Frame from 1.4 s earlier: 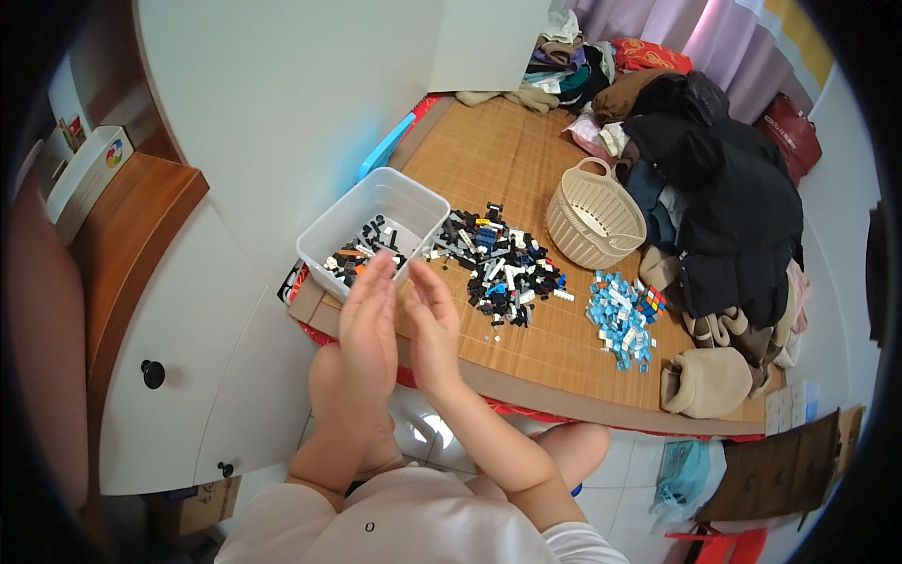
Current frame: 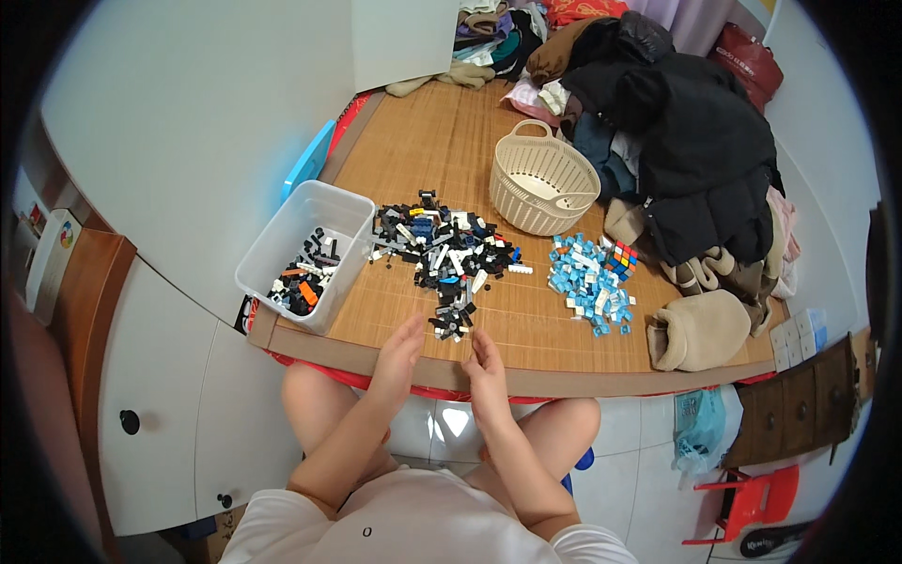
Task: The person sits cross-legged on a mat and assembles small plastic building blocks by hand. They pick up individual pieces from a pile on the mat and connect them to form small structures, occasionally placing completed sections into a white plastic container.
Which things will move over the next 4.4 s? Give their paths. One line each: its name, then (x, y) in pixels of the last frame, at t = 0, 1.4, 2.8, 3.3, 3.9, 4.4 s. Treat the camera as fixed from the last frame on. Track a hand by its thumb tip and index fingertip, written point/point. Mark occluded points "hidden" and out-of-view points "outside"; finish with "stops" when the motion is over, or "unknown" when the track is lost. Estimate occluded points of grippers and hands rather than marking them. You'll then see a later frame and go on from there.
first handful of small building blocks: (450, 329) (449, 326) (317, 276) hidden hidden hidden
right hand: (466, 360)/(480, 330) (449, 341)/(457, 312) (332, 297)/(326, 258) (306, 298)/(300, 261) (436, 321)/(441, 290) (467, 335)/(477, 307)

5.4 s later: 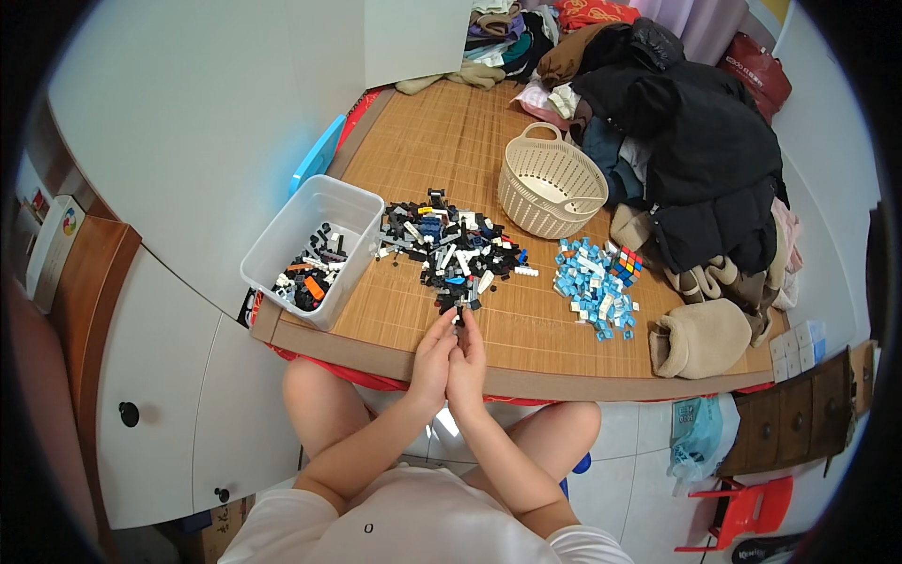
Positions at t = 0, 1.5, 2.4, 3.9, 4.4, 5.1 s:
second handful of small building blocks: (458, 319) (430, 308) (310, 296) hidden hidden hidden
left hand: (453, 334)/(455, 313) (417, 328)/(422, 297) (284, 302)/(288, 264) (434, 318)/(437, 304) (448, 322)/(453, 309) (451, 328)/(455, 313)
right hand: (454, 341)/(466, 313) (432, 334)/(440, 296) (316, 305)/(312, 261) (468, 339)/(481, 309) (452, 338)/(469, 307) (455, 332)/(469, 308)

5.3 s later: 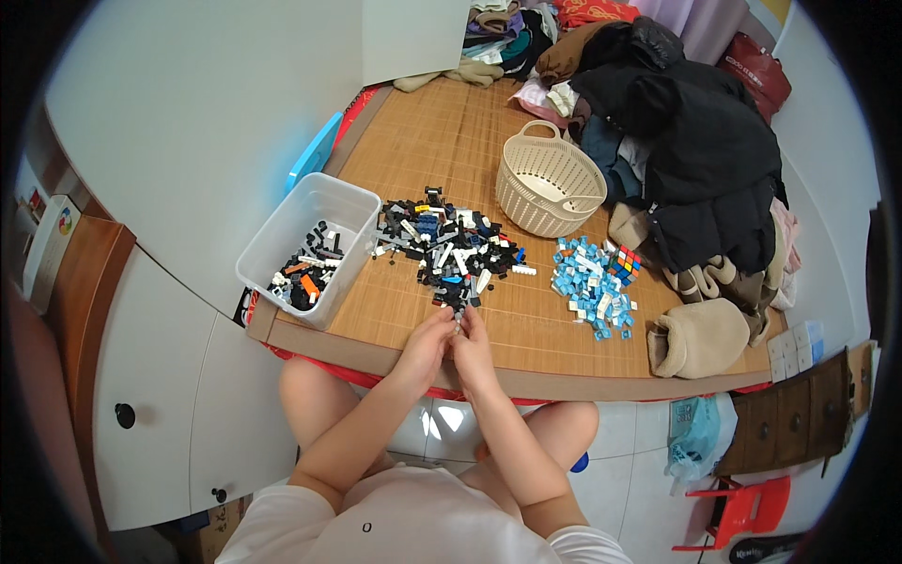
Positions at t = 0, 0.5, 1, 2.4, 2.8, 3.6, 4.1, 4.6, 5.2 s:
third handful of small building blocks: (458, 316) (462, 321) (461, 326) (334, 287) (303, 287) hidden hidden hidden hidden
left hand: (453, 322)/(454, 309) (454, 320)/(455, 305) (455, 329)/(457, 313) (325, 312)/(326, 274) (289, 304)/(293, 267) (249, 258)/(255, 231) (333, 287)/(341, 252) (423, 315)/(427, 297) (426, 316)/(428, 299)
right hand: (453, 330)/(466, 307) (452, 332)/(464, 308) (453, 340)/(465, 312) (343, 317)/(348, 268) (309, 300)/(313, 260) (305, 250)/(310, 232) (374, 295)/(379, 260) (469, 341)/(464, 324) (480, 324)/(477, 303)

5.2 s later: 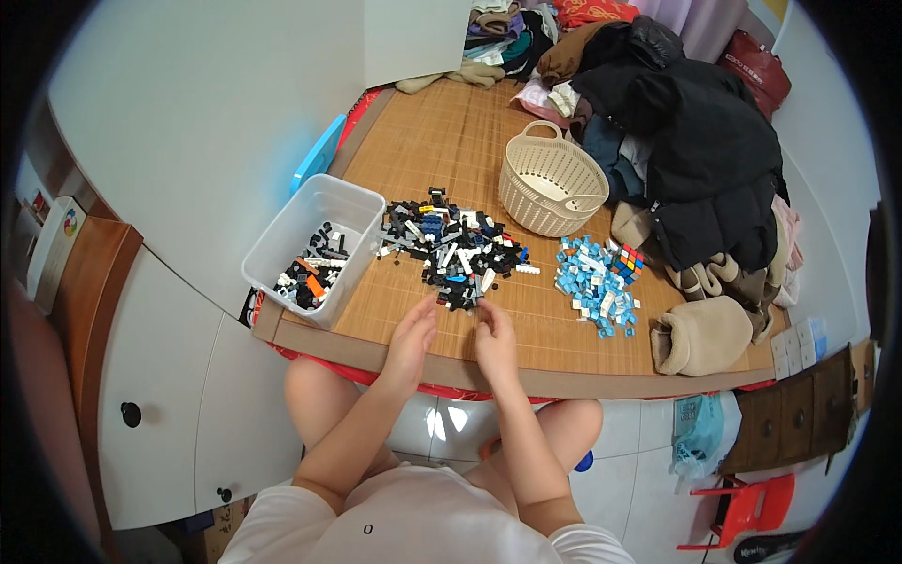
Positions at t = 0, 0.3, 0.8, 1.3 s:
left hand: (431, 316)/(432, 298) (441, 318)/(442, 304) (453, 320)/(452, 305) (453, 320)/(452, 305)
right hand: (484, 323)/(482, 303) (478, 321)/(484, 294) (457, 333)/(467, 305) (459, 327)/(466, 304)

